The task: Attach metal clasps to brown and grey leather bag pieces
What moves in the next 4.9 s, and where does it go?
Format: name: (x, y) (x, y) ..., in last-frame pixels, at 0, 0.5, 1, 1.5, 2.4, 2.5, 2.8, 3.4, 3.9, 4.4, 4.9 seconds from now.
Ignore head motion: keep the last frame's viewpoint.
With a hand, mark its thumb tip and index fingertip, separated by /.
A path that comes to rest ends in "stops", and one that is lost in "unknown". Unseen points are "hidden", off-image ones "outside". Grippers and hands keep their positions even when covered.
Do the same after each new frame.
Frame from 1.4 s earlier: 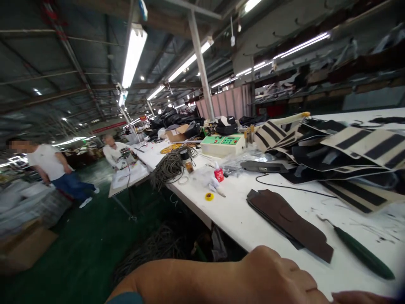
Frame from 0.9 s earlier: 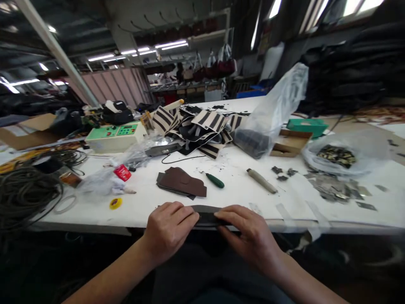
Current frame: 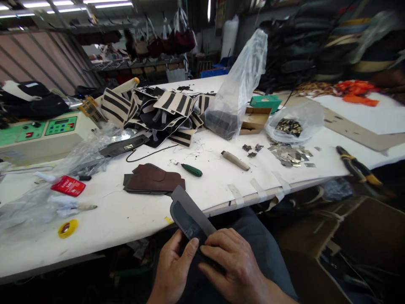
grey leather bag piece: (195, 226) (210, 220) (213, 213) (218, 212) (216, 213) (214, 212) (215, 212) (214, 218) (209, 219) stops
small metal backing plate: hidden hidden hidden hidden hidden hidden (298, 153) (227, 196) (204, 212) (202, 216) (201, 217)
left hand: (196, 238)/(197, 227) (198, 218)/(202, 214) (205, 224)/(202, 210) (208, 215)/(208, 205) (205, 231)/(206, 207) (198, 234)/(206, 208) (200, 218)/(206, 209) (199, 232)/(207, 216) (202, 223)/(202, 210) (201, 224)/(197, 203) (201, 222)/(192, 201)
right hand: (204, 263)/(202, 254) (210, 209)/(208, 202) (216, 204)/(218, 191) (220, 202)/(219, 194) (292, 160)/(296, 161) (295, 159)/(295, 159) (298, 156)/(299, 156) (233, 192)/(232, 196) (208, 208)/(207, 211) (202, 210)/(198, 213) (200, 211)/(197, 214)

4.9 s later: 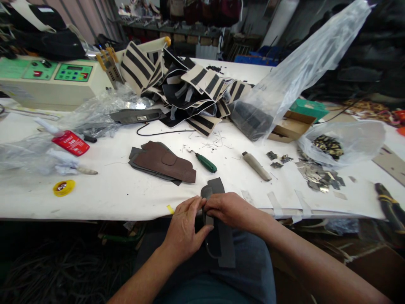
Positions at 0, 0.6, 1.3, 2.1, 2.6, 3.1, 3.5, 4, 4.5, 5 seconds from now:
small metal backing plate: (208, 219) (211, 218) (216, 215) (209, 218) (209, 217) (211, 217) (210, 218) (215, 214) (209, 220) (208, 219)
left hand: (207, 223)/(203, 199) (209, 225)/(206, 201) (211, 233)/(206, 200) (209, 226)/(206, 200) (207, 223)/(209, 206) (206, 222)/(210, 211) (205, 224)/(210, 210) (206, 228)/(209, 206) stops
right hand: (209, 212)/(204, 214) (211, 212)/(211, 214) (220, 208)/(216, 208) (213, 210)/(207, 210) (214, 212)/(209, 211) (215, 215)/(208, 212) (215, 215)/(209, 212) (217, 210)/(214, 208) (212, 215)/(208, 214) (212, 215)/(209, 214)

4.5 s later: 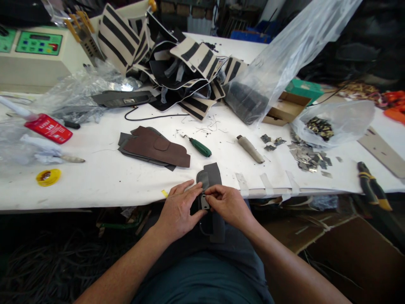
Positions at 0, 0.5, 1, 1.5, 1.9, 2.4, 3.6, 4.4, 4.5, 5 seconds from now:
beige tape-wrapped hand tool: (250, 149) (250, 149) (250, 149) (250, 149) (250, 149) (250, 149) (250, 149) (233, 168) (228, 179) (234, 182)
left hand: (202, 209)/(205, 188) (202, 208)/(204, 189) (203, 205)/(205, 192) (204, 206)/(205, 192) (202, 206)/(206, 192) (201, 203)/(206, 193) (211, 202)/(207, 216) (207, 199)/(205, 214) (207, 199)/(205, 214) (205, 200)/(202, 216)
right hand: (207, 196)/(204, 196) (208, 197)/(205, 196) (209, 197)/(206, 196) (210, 204)/(208, 197) (207, 202)/(207, 199) (210, 204)/(209, 202) (222, 193)/(220, 193) (243, 163)/(233, 156) (231, 167)/(226, 169) (210, 180)/(214, 192)

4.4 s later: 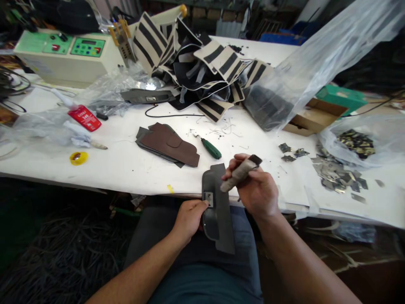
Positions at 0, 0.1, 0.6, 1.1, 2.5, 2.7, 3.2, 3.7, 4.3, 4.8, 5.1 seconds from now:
grey leather bag piece: (218, 209) (218, 210) (219, 208) (219, 215) (207, 205) (207, 205) (208, 206) (207, 207) (201, 209) (201, 195) (213, 183)
small metal backing plate: (209, 199) (209, 199) (206, 199) hidden (214, 202) (213, 201) (214, 199) (212, 204) (212, 207) (217, 196) (230, 175)
beige tape-wrapped hand tool: (240, 173) (234, 183) (240, 187) (221, 191) (245, 218) (254, 198) (235, 199) (232, 200) (246, 187) (266, 172) (266, 172)
left hand: (210, 201)/(206, 215) (210, 201)/(206, 216) (207, 201)/(203, 216) (206, 202)/(203, 219) (210, 203)/(207, 211) (211, 202)/(209, 211) (212, 200)/(210, 207) (211, 202)/(210, 208) (211, 209)/(209, 212) (218, 204)/(215, 197) (219, 195)/(216, 195)
right hand: (250, 169)/(240, 160) (236, 170)/(231, 172) (212, 180)/(215, 192) (203, 186)/(210, 197) (234, 203)/(235, 211) (252, 185)/(251, 192) (223, 184)/(224, 199) (222, 189)/(224, 206) (242, 181)/(247, 191) (239, 211)/(235, 198) (242, 193)/(228, 193)

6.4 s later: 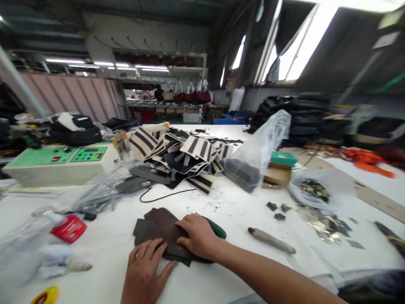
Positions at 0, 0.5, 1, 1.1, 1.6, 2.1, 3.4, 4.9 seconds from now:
brown leather bag piece: (173, 234) (216, 245) (232, 253) (232, 253) (232, 253) (232, 253) (232, 253) (241, 281)
brass metal clasp: (285, 208) (285, 208) (287, 210) (286, 210) (252, 249) outside outside (239, 273)
right hand: (180, 243)/(177, 226) (223, 238)/(218, 225) (300, 213)/(296, 207) (305, 215)/(301, 211) (285, 268)/(280, 266) outside outside (267, 292)/(267, 295)

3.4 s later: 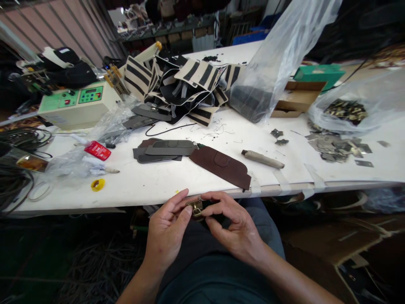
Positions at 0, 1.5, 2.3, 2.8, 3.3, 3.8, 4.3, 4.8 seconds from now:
brown leather bag piece: (220, 165) (220, 176) (220, 192) (220, 202) (225, 202) (236, 198) (223, 208) (229, 203)
brass metal clasp: (197, 209) (224, 178) (225, 191) (229, 197) (232, 198) (235, 200) (232, 197) (230, 199)
left hand: (192, 206)/(187, 191) (217, 170)/(221, 170) (221, 191)/(232, 184) (227, 202)/(236, 189) (234, 202)/(243, 191) (240, 205)/(263, 192) (239, 206)/(237, 197) (241, 208)/(241, 205)
right hand: (210, 216)/(202, 216) (235, 176)/(234, 178) (239, 194)/(239, 198) (245, 203)/(245, 207) (251, 204)/(253, 208) (259, 207)/(259, 213) (254, 203)/(254, 208) (253, 205)/(255, 212)

